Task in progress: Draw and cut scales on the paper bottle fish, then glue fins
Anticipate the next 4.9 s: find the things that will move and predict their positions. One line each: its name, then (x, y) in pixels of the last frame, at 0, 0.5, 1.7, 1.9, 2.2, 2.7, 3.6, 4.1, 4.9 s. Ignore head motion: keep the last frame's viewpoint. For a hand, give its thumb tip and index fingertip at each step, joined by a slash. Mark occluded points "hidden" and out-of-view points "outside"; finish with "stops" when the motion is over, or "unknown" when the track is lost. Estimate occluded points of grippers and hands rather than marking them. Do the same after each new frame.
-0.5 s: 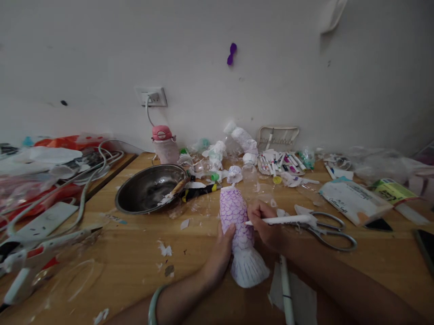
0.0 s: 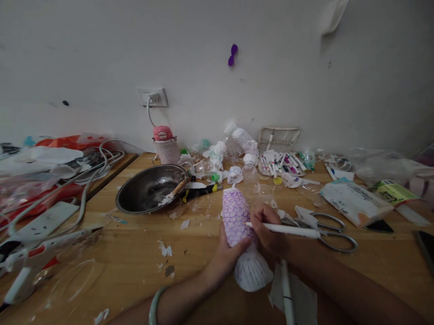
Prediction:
paper bottle fish with purple scales: (241, 237) (240, 237) (242, 238) (242, 238) (243, 238) (246, 239) (249, 241) (249, 242) (246, 244)
white marker pen: (283, 229) (279, 241) (280, 220) (280, 222) (283, 217) (285, 229) (292, 223) stops
left hand: (249, 236)/(236, 215) (251, 238)/(235, 217) (251, 236)/(234, 215) (251, 236)/(234, 214) (252, 238)/(236, 214) (241, 234)/(247, 247) (245, 239)/(248, 247) (244, 240)/(244, 254) (236, 239)/(248, 249)
right hand: (252, 217)/(260, 226) (249, 228)/(257, 234) (250, 214)/(261, 219) (250, 215)/(260, 219) (253, 211)/(263, 217) (254, 213)/(262, 220) (259, 213)/(267, 221) (257, 218)/(266, 227) (256, 215)/(268, 223)

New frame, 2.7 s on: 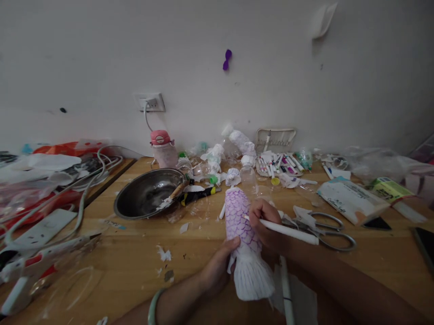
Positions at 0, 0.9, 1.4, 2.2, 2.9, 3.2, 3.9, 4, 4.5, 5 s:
paper bottle fish with purple scales: (245, 241) (247, 243) (247, 244) (245, 246) (244, 248) (244, 246) (245, 249) (244, 249) (247, 253) (249, 257)
white marker pen: (282, 229) (289, 224) (286, 225) (287, 225) (289, 217) (287, 221) (288, 219) (289, 212) (291, 215) (297, 211)
right hand: (251, 215)/(259, 221) (256, 214)/(265, 222) (254, 219)/(263, 228) (253, 217)/(265, 224) (255, 211)/(266, 216) (252, 211)/(264, 214) (251, 211)/(263, 214) (253, 208)/(263, 211) (255, 205)/(267, 208) (258, 205)/(272, 211)

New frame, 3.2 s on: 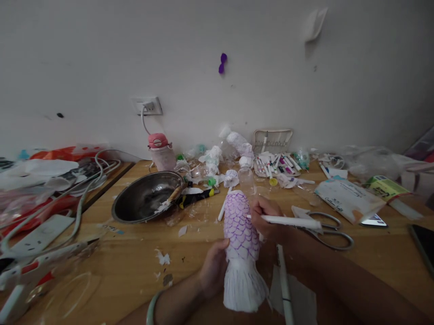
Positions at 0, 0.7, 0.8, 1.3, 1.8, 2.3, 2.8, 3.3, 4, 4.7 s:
paper bottle fish with purple scales: (241, 247) (243, 250) (242, 250) (245, 254) (247, 258) (245, 258) (246, 258) (246, 258) (227, 223) (247, 256)
white marker pen: (284, 221) (285, 219) (286, 212) (287, 215) (293, 211) (289, 204) (290, 200) (288, 203) (271, 218) hidden
right hand: (249, 212)/(261, 215) (248, 212)/(260, 215) (250, 209)/(261, 212) (252, 206)/(264, 209) (254, 206)/(269, 212) (254, 202)/(269, 208) (256, 199)/(269, 204) (253, 198)/(266, 203) (243, 200)/(247, 208) unknown

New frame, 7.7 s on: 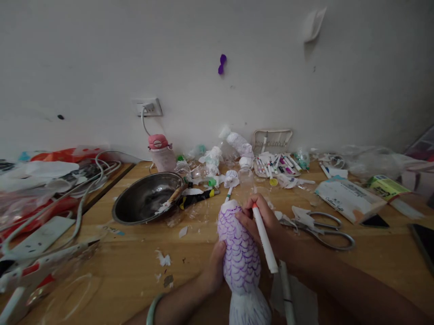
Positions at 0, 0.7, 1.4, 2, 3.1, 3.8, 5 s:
paper bottle fish with purple scales: (242, 264) (243, 265) (243, 267) (247, 282) (246, 280) (246, 281) (248, 277)
white marker pen: (263, 236) (256, 239) (300, 242) (299, 251) (294, 234) (296, 238) (283, 224)
left hand: (223, 239)/(237, 235) (227, 238)/(240, 235) (225, 238)/(241, 236) (227, 256)/(247, 260) (224, 254)/(252, 259) (221, 257)/(248, 259) (228, 247)/(245, 251)
right hand: (237, 216)/(246, 214) (235, 221)/(245, 216) (257, 209)/(254, 224) (251, 235)/(264, 238) (250, 229)/(262, 229) (252, 235)/(263, 235) (245, 228)/(255, 224)

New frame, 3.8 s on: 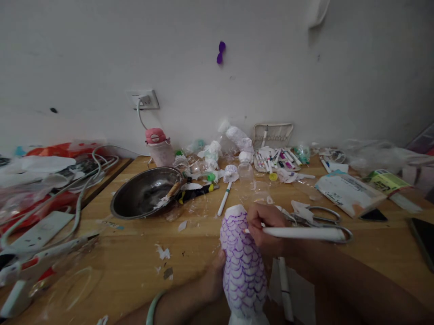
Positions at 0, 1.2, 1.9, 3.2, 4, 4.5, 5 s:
white marker pen: (295, 233) (283, 218) (283, 220) (290, 235) (286, 221) (281, 232) (281, 225)
left hand: (219, 251)/(246, 253) (226, 241)/(244, 245) unknown
right hand: (251, 230)/(262, 230) (244, 223)/(254, 219) (246, 226)/(256, 223) (247, 228)/(257, 226) (248, 224)/(257, 222) (244, 223)/(252, 220) (244, 222)/(253, 219)

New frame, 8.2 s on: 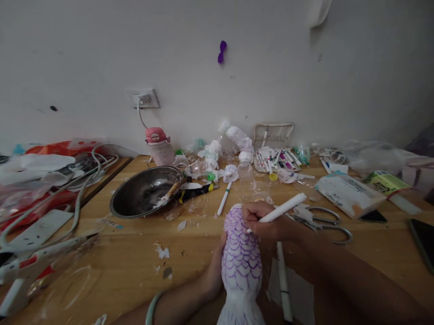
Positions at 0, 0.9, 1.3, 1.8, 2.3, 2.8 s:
white marker pen: (276, 214) (277, 210) (277, 224) (274, 220) (277, 229) (273, 223)
right hand: (247, 229)/(257, 223) (246, 226)/(255, 221) (245, 232)/(254, 227) (244, 233)/(253, 226) (245, 242)/(254, 234) (247, 241)/(254, 233)

